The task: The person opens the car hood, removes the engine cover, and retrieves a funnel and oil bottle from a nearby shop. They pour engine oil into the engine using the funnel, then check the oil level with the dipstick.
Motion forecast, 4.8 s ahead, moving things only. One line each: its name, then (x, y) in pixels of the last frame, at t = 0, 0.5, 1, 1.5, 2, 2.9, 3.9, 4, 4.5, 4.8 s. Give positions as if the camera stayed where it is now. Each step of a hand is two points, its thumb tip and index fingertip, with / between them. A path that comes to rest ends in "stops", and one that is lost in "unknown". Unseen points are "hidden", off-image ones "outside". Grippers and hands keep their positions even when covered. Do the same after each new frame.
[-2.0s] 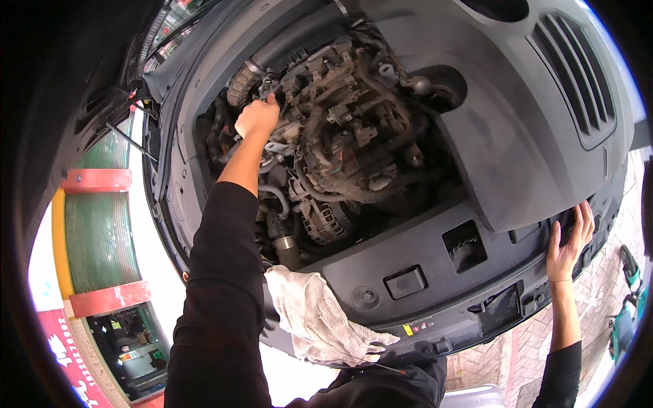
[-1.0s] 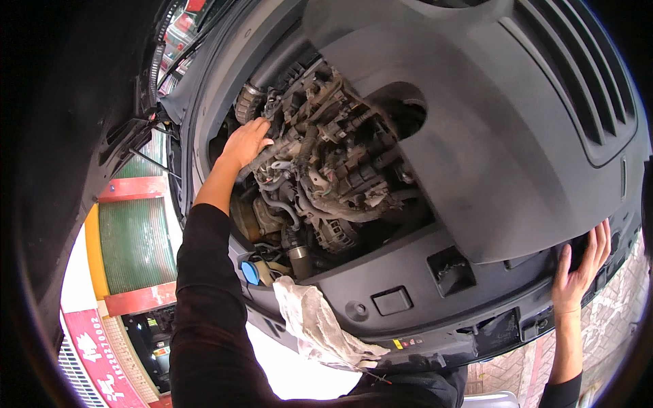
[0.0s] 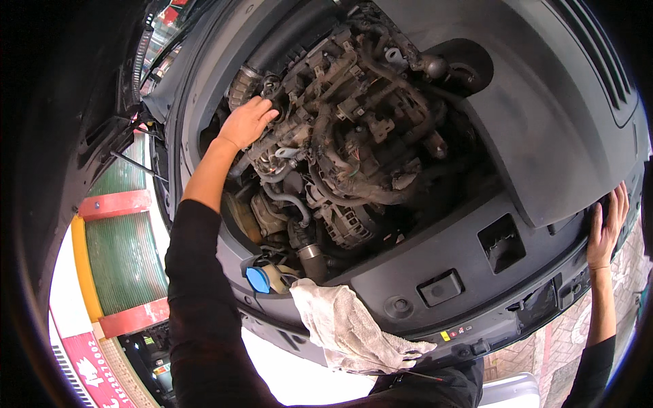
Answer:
black oil filler cap: (273, 107) (239, 144) (207, 374) outside (194, 338) (201, 249) stops
left hand: (274, 113)/(263, 110) (223, 141)/(239, 136) (241, 378)/(216, 356) outside (212, 338)/(199, 336) (212, 281)/(206, 272) (340, 361)/(338, 359) (314, 363)/(313, 359) (286, 340)/(286, 336) (263, 331)/(265, 329)
right hand: (603, 204)/(612, 182) (600, 198)/(607, 175) (592, 176)/(600, 156) (593, 229)/(610, 213) (548, 315)/(568, 309) (385, 366)/(405, 366) (374, 339)/(378, 343) (374, 342)/(377, 343) (252, 340)/(246, 336) (219, 324)/(217, 318)

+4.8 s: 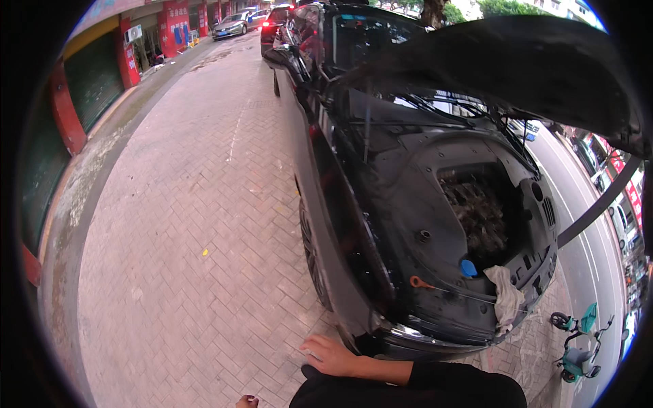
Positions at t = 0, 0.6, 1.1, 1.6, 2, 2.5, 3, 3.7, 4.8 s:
left hand: (256, 398)/(252, 396) (180, 317)/(183, 320) (152, 246)/(156, 251) (125, 188)/(127, 193) (148, 153)/(149, 158) (146, 114)/(143, 117) (162, 99)/(161, 104) (166, 81)/(165, 84) (168, 67)/(167, 69)
right hand: (307, 358)/(304, 349) (203, 250)/(201, 247) (175, 189)/(177, 189) (207, 162)/(212, 164) (185, 114)/(186, 117) (195, 113)/(194, 115) (193, 75)/(193, 77) (193, 69)/(194, 70) (188, 58)/(189, 59)

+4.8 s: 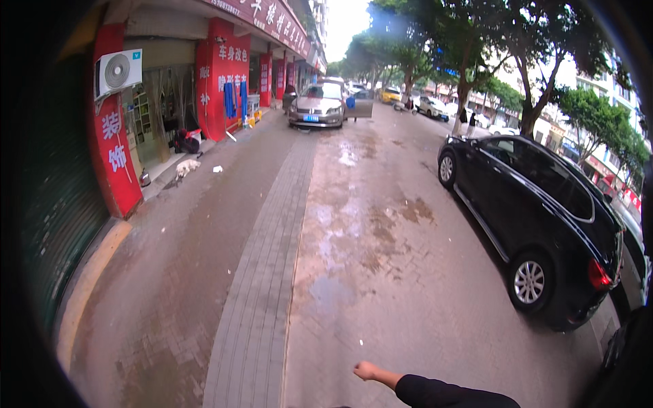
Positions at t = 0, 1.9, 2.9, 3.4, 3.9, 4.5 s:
left hand: outside (182, 184)/(182, 188) (160, 166)/(159, 169) (148, 158)/(148, 161) (143, 145)/(142, 148) (132, 151)/(133, 152)
right hand: (354, 371)/(356, 374) (224, 174)/(225, 174) (196, 155)/(196, 157) (168, 143)/(170, 145) (154, 143)/(155, 144) (151, 140)/(151, 140)

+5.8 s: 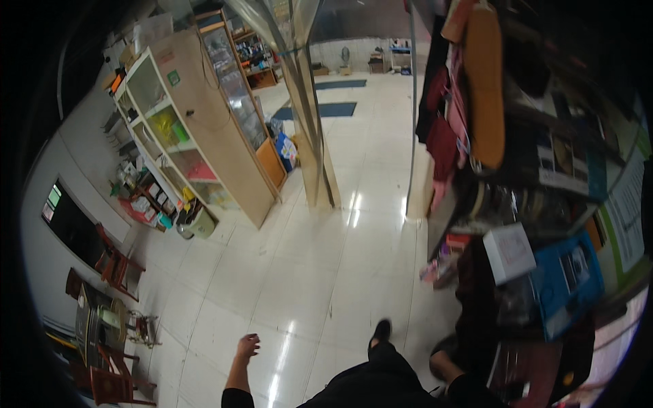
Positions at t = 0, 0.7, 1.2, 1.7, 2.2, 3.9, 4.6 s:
left hand: (259, 340)/(257, 337) (340, 176)/(336, 179) (337, 125)/(335, 128) (310, 127)/(311, 131) (286, 112)/(287, 116) (198, 107)/(198, 109) (189, 116)/(189, 118)
right hand: (425, 362)/(430, 361) (390, 160)/(390, 163) (386, 117)/(388, 121) (359, 103)/(362, 104) (319, 90)/(320, 91) (236, 102)/(237, 101) (207, 102)/(208, 103)

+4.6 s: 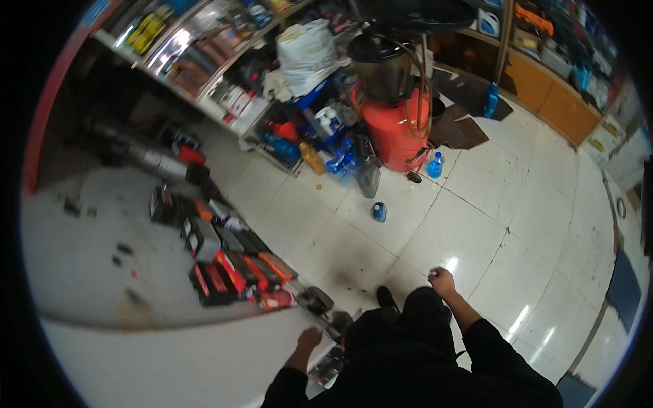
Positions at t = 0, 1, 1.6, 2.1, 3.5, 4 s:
blue engine oil bottle: (380, 212) (381, 209) (375, 209) (372, 209) (365, 212) (372, 221)
small blue bottle cap: (377, 211) hidden hidden hidden (340, 197) (340, 195)
left hand: (322, 334)/(318, 336) (372, 218)/(376, 212) (364, 211)/(371, 201) (359, 213)/(363, 202) (341, 205)/(341, 202) (323, 198)/(321, 193)
right hand: (428, 275)/(431, 271) (373, 217)/(384, 213) (366, 218)/(375, 213) (365, 216)/(373, 210) (362, 219)/(371, 213) (372, 227)/(378, 222)

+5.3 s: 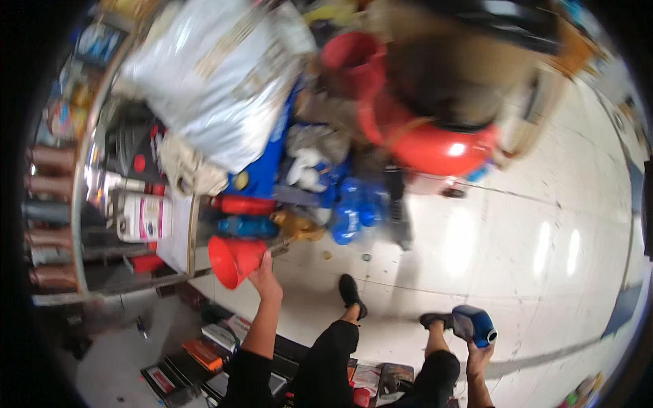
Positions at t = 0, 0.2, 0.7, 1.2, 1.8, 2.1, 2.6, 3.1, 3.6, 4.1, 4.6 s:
blue engine oil bottle: (473, 325) (530, 358) hidden outside hidden hidden hidden hidden hidden hidden hidden
red plastic funnel: (237, 259) (335, 299) hidden hidden hidden hidden hidden hidden hidden hidden hidden
left hand: (266, 254)/(253, 247) (395, 302)/(382, 281) unknown
right hand: (469, 339)/(484, 331) (522, 373)/(536, 364) unknown

